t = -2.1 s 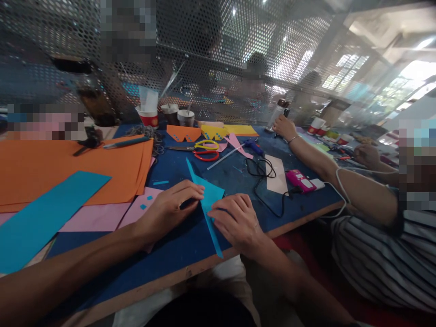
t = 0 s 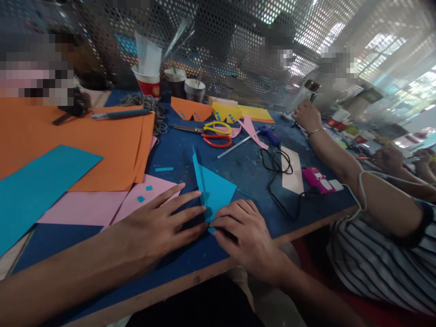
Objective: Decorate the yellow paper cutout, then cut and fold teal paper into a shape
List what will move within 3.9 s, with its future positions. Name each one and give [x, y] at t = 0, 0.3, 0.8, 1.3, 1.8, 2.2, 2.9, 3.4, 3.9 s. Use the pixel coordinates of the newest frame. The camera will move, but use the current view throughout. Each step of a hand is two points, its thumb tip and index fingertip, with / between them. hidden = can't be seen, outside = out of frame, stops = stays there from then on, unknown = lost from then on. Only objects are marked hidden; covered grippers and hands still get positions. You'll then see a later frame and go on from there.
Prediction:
left hand: [186, 236]/[206, 229] [180, 236]/[205, 231] [180, 244]/[208, 230] [169, 236]/[208, 221] [173, 236]/[209, 220] [172, 238]/[209, 222] [175, 231]/[210, 223] [173, 229]/[209, 228] [181, 238]/[209, 228]
right hand: [214, 227]/[211, 229] [213, 222]/[213, 226] [213, 220]/[214, 222] [215, 221]/[216, 221] [214, 220]/[216, 220] [215, 220]/[217, 217] [218, 218]/[217, 217] [219, 219]/[217, 216] [226, 222]/[218, 216]

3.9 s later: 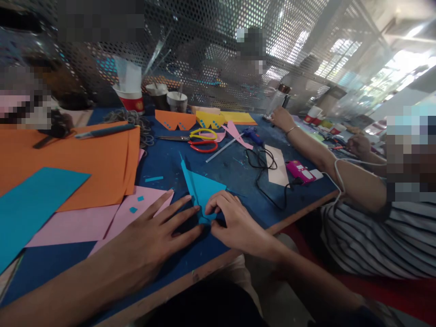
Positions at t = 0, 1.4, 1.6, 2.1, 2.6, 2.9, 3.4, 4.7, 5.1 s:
folded teal paper triangle with thin strips: [203, 192] [203, 193] [205, 195] [207, 200] [205, 199] [207, 201] [205, 209] [195, 221] [188, 210]
left hand: [177, 243]/[203, 229] [168, 235]/[202, 228] [171, 231]/[202, 226] [189, 234]/[195, 222] [180, 228]/[191, 225] [176, 228]/[187, 227] [172, 225]/[184, 223] [185, 196]/[185, 190] [187, 183]/[187, 178]
right hand: [219, 221]/[210, 215] [221, 215]/[208, 214] [225, 200]/[213, 197] [220, 220]/[214, 214] [219, 219]/[213, 214] [212, 184]/[199, 180] [220, 180]/[216, 180] [232, 206]/[227, 205] [228, 231]/[215, 214]

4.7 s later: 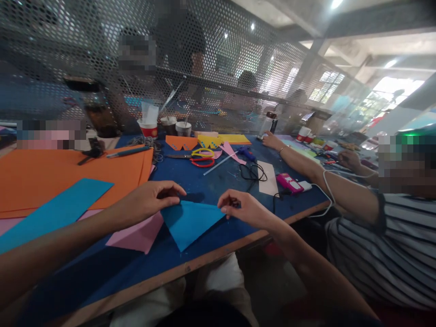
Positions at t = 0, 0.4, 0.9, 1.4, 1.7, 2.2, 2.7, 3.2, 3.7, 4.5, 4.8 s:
folded teal paper triangle with thin strips: [191, 221] [186, 211] [187, 212] [192, 212] [194, 211] [193, 209] [194, 209] [191, 209] stops
left hand: [184, 198]/[185, 196] [186, 190]/[187, 187] [192, 189]/[195, 187] [187, 206]/[197, 201] [191, 216]/[199, 204] [194, 224]/[200, 206] [193, 229]/[202, 210] [185, 232]/[204, 224] [185, 234]/[203, 226] stops
right hand: [222, 208]/[218, 207] [218, 230]/[207, 214] [215, 227]/[204, 225] [214, 232]/[203, 228] [213, 232]/[204, 231] [213, 233]/[202, 230] [213, 232]/[207, 227] [211, 233]/[204, 227] [211, 231]/[206, 228] [206, 223]/[208, 225] [204, 222]/[209, 223]

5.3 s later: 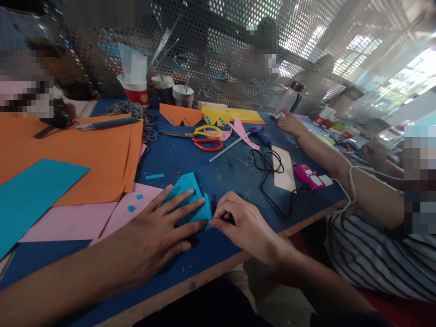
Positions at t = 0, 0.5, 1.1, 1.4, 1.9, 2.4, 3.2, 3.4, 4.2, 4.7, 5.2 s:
folded teal paper triangle with thin strips: [191, 203] [191, 202] [191, 200] [191, 199] [190, 200] [189, 198] [189, 194] stops
left hand: [188, 241]/[208, 227] [188, 238]/[209, 219] [187, 239]/[209, 219] [187, 239]/[209, 218] [187, 233]/[209, 217] [189, 234]/[211, 216] [189, 236]/[213, 217] [192, 238]/[213, 217] [190, 235]/[212, 219] [192, 237]/[210, 222] [191, 240]/[210, 225]
right hand: [212, 221]/[218, 223] [213, 218]/[218, 222] [212, 218]/[217, 221] [212, 218]/[217, 221] [213, 217]/[217, 219] [213, 220]/[212, 216] [213, 220]/[209, 213] stops

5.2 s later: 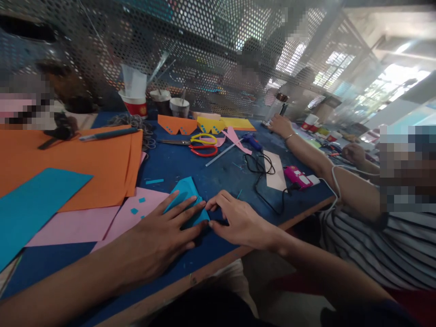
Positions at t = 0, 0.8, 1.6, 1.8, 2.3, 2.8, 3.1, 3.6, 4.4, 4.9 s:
folded teal paper triangle with thin strips: [188, 196] [188, 198] [187, 199] [187, 198] [188, 199] [188, 201] [186, 197] [191, 207] [190, 217] [182, 217]
left hand: [191, 240]/[208, 225] [191, 242]/[209, 227] [192, 241]/[209, 224] [192, 240]/[209, 226] [193, 239]/[208, 226] [195, 251]/[211, 227] [195, 249]/[210, 226] [175, 201]/[180, 191] [174, 198]/[173, 179] [167, 191]/[171, 180]
right hand: [214, 221]/[208, 210] [216, 222]/[207, 209] [213, 218]/[207, 209] [213, 218]/[208, 210] [215, 221]/[208, 211] [215, 220]/[207, 211] [214, 211]/[208, 207] [201, 180]/[192, 174] [186, 186]/[179, 183] [208, 166]/[203, 162]

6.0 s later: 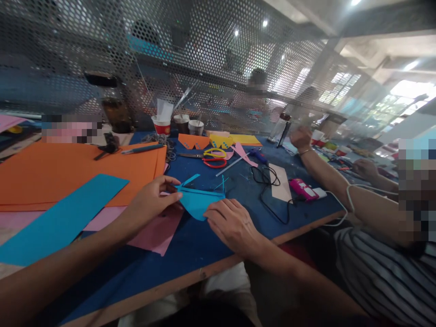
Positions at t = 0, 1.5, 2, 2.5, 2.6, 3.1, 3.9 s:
left hand: [186, 193]/[179, 184] [198, 213]/[192, 217] [196, 211]/[192, 218] [197, 210]/[188, 218] stops
right hand: [209, 218]/[206, 218] [209, 209]/[214, 215] [208, 209]/[213, 215] [209, 209]/[216, 215] stops

